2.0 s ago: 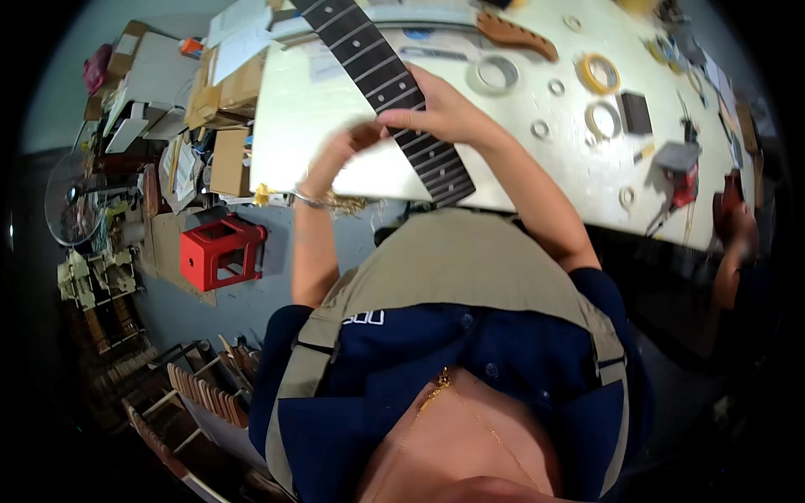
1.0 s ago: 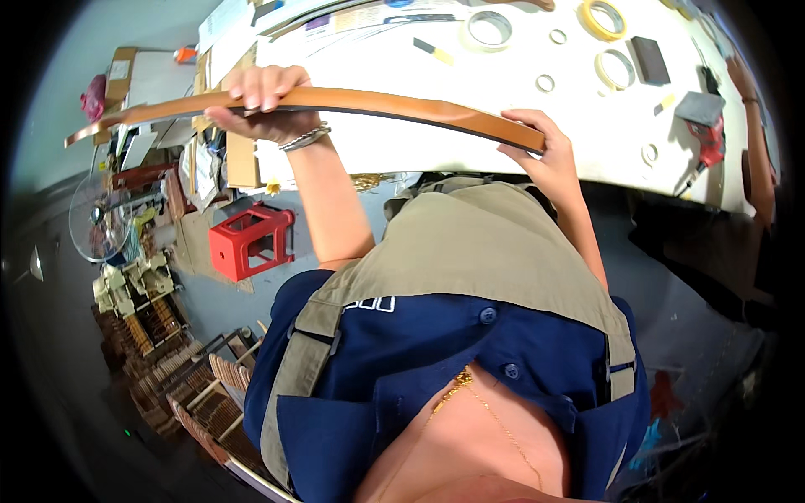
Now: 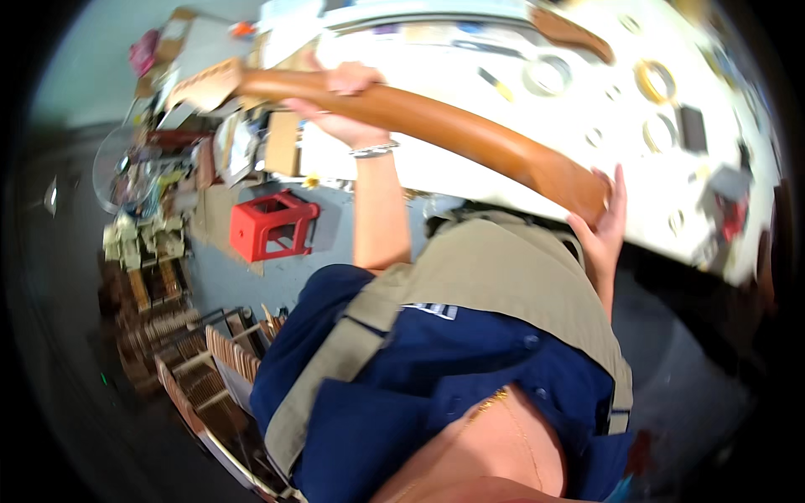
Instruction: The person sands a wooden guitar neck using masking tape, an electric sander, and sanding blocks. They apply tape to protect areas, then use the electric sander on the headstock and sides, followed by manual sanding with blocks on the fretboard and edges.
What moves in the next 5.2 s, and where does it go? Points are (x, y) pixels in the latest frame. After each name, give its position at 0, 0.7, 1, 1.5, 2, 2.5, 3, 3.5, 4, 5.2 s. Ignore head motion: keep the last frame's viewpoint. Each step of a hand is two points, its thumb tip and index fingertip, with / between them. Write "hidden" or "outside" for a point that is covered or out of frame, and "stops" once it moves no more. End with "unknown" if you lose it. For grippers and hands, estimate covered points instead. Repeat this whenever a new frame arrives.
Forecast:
wooden guitar neck: (409, 113) (387, 94) (396, 82) (387, 8) (515, 176) (527, 180) stops
red palm sander: (729, 204) (729, 204) (729, 204) (729, 204) (729, 204) (729, 204) (729, 204) (726, 192) (709, 280) (672, 303)
small thin tape roll: (594, 137) (594, 137) (594, 137) (594, 137) (594, 137) (592, 132) (623, 87) (611, 93) stops
left hand: (284, 108)/(307, 60) (339, 122)/(393, 45) (351, 117)/(419, 37) outside (515, 191)/(519, 166) (583, 139)/(584, 132) (614, 91)/(619, 84) (533, 160)/(535, 146) (575, 198)/(582, 178) (650, 224)/(657, 221)
right hand: (567, 214)/(616, 164) (553, 224)/(576, 182) (550, 227)/(572, 188) (549, 207)/(551, 189) (654, 248)/(650, 239) (641, 212)/(635, 205) (684, 246)/(680, 241) (741, 206)/(725, 201) (726, 300)/(734, 281) (663, 320)/(686, 314)

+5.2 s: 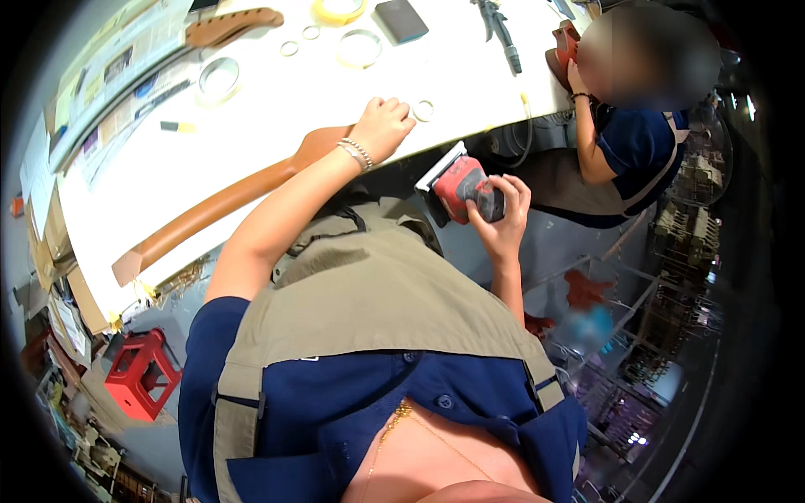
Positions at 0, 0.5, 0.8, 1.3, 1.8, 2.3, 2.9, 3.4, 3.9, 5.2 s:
red palm sander: (460, 186) (519, 170) (477, 157) (303, 189) (256, 193) (251, 190) (273, 187) (280, 184) (280, 184) (275, 194)
small cream masking tape roll: (424, 111) (447, 75) stops
left hand: (400, 133)/(405, 126) (437, 88)/(437, 70) (217, 163)/(182, 174) (157, 226)/(139, 236) (158, 227)/(146, 230) (158, 225)/(150, 225) (156, 225)/(149, 225) (153, 223)/(145, 222) (152, 222)/(144, 221) (153, 228)/(141, 231)
right hand: (475, 204)/(493, 181) (508, 191)/(525, 170) (486, 171)/(489, 148) (407, 164)/(367, 165) (361, 178)/(336, 202) (356, 181)/(328, 201) (394, 185)/(347, 173) (383, 188)/(331, 181) (384, 188)/(330, 180) (353, 210)/(341, 216)

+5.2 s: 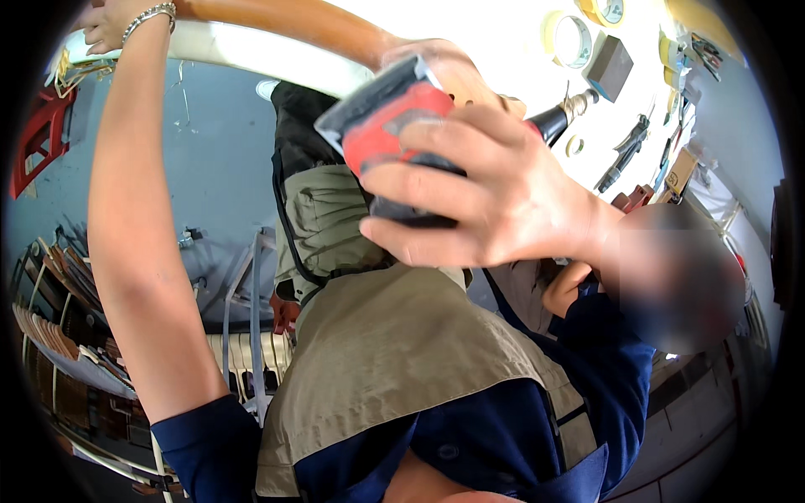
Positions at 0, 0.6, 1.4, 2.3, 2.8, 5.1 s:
red palm sander: (396, 136) (393, 135) (444, 137) (446, 149) (449, 156) (443, 152)
right hand: (421, 218)/(407, 219) (426, 208)/(386, 209) (475, 204)/(451, 141) (471, 219)/(454, 166) (466, 214)/(447, 173) (468, 204)/(440, 176)

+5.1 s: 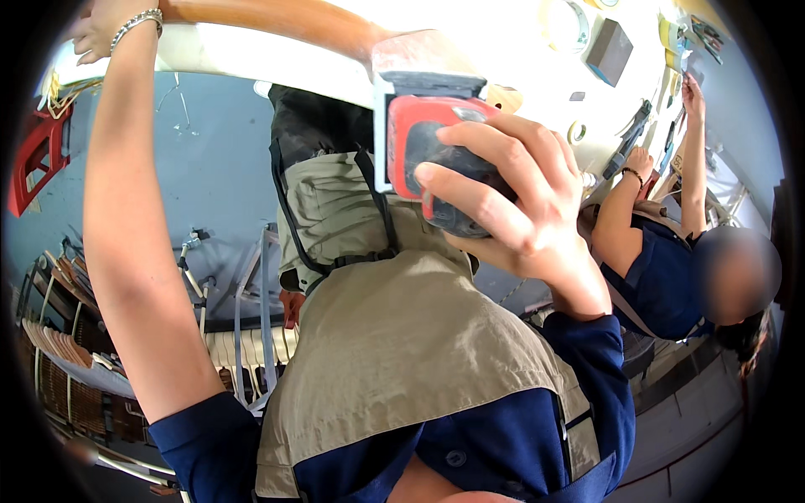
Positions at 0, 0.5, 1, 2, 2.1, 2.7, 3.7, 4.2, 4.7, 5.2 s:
wooden guitar neck: hidden (277, 17) (281, 14) (250, 18) (249, 18) (243, 31) (238, 50) (244, 9) (299, 21) (304, 25)
red palm sander: (438, 147) (454, 187) (458, 144) (529, 229) (528, 232) (568, 217) (633, 120) stops
gray and blue sanding block: (609, 52) (609, 52) (609, 52) (609, 52) (609, 52) (609, 52) (609, 52) (610, 38) (451, 96) (427, 101)
right hand: (464, 200)/(433, 174) (478, 231)/(451, 209) (485, 200)/(456, 181) (522, 276)/(546, 288) (521, 278)/(549, 294) (586, 241)/(586, 227) (659, 132)/(665, 130) (593, 27)/(617, 31) (446, 130)/(446, 96) (415, 127)/(414, 98)

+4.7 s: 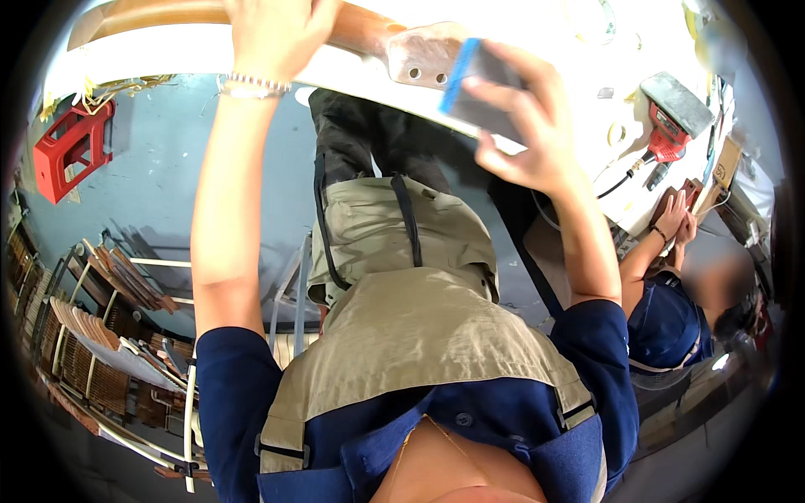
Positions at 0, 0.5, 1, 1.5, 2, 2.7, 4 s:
gray and blue sanding block: (484, 91) (461, 96) (400, 72) (483, 99) (410, 59) (544, 148) (538, 127)
left hand: outside outside outside outside outside (427, 109)/(425, 71) (428, 127)/(420, 74)
right hand: (483, 126)/(478, 88) (450, 123)/(445, 90) (404, 104)/(384, 72) (462, 127)/(461, 91) (401, 87)/(388, 53) (517, 157)/(550, 139) (506, 138)/(543, 117)

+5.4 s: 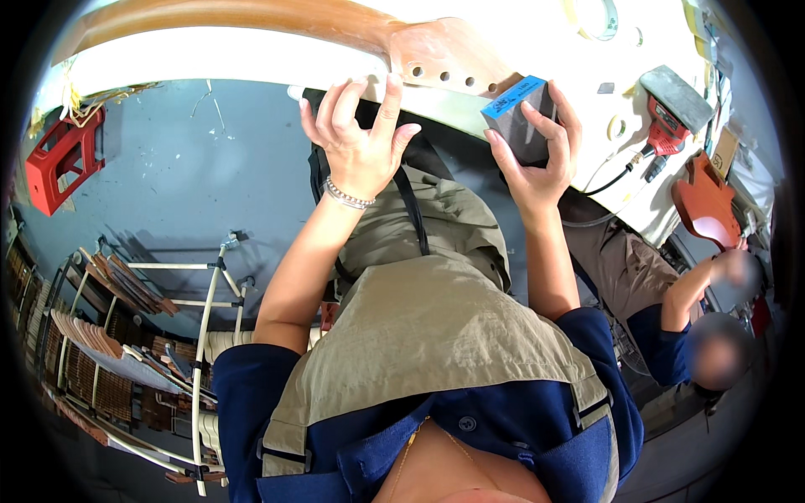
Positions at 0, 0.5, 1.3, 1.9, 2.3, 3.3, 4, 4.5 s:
wooden guitar neck: (296, 13) (296, 13) (296, 13) (296, 13) (291, 48) (58, 345) (113, 383) (102, 386)
gray and blue sanding block: (522, 121) (501, 119) (566, 167) (653, 33) (653, 33) (653, 33) hidden hidden
black air blow gun: (657, 166) (657, 166) (657, 166) (657, 166) (657, 166) (696, 197) (340, 207) (437, 181)
left hand: (418, 124)/(400, 82) (373, 37)/outside (434, 22)/outside (415, 160)/(406, 150) (221, 51)/(253, 34) (44, 314)/(27, 307) (110, 335)/(94, 333) (92, 362)/(73, 367)
right hand: (490, 132)/(523, 108) (477, 137)/(501, 110) (546, 176)/(583, 154) outside (450, 121)/(473, 67) (685, 189)/(693, 155) (346, 264)/(394, 219) (443, 230)/(448, 197)

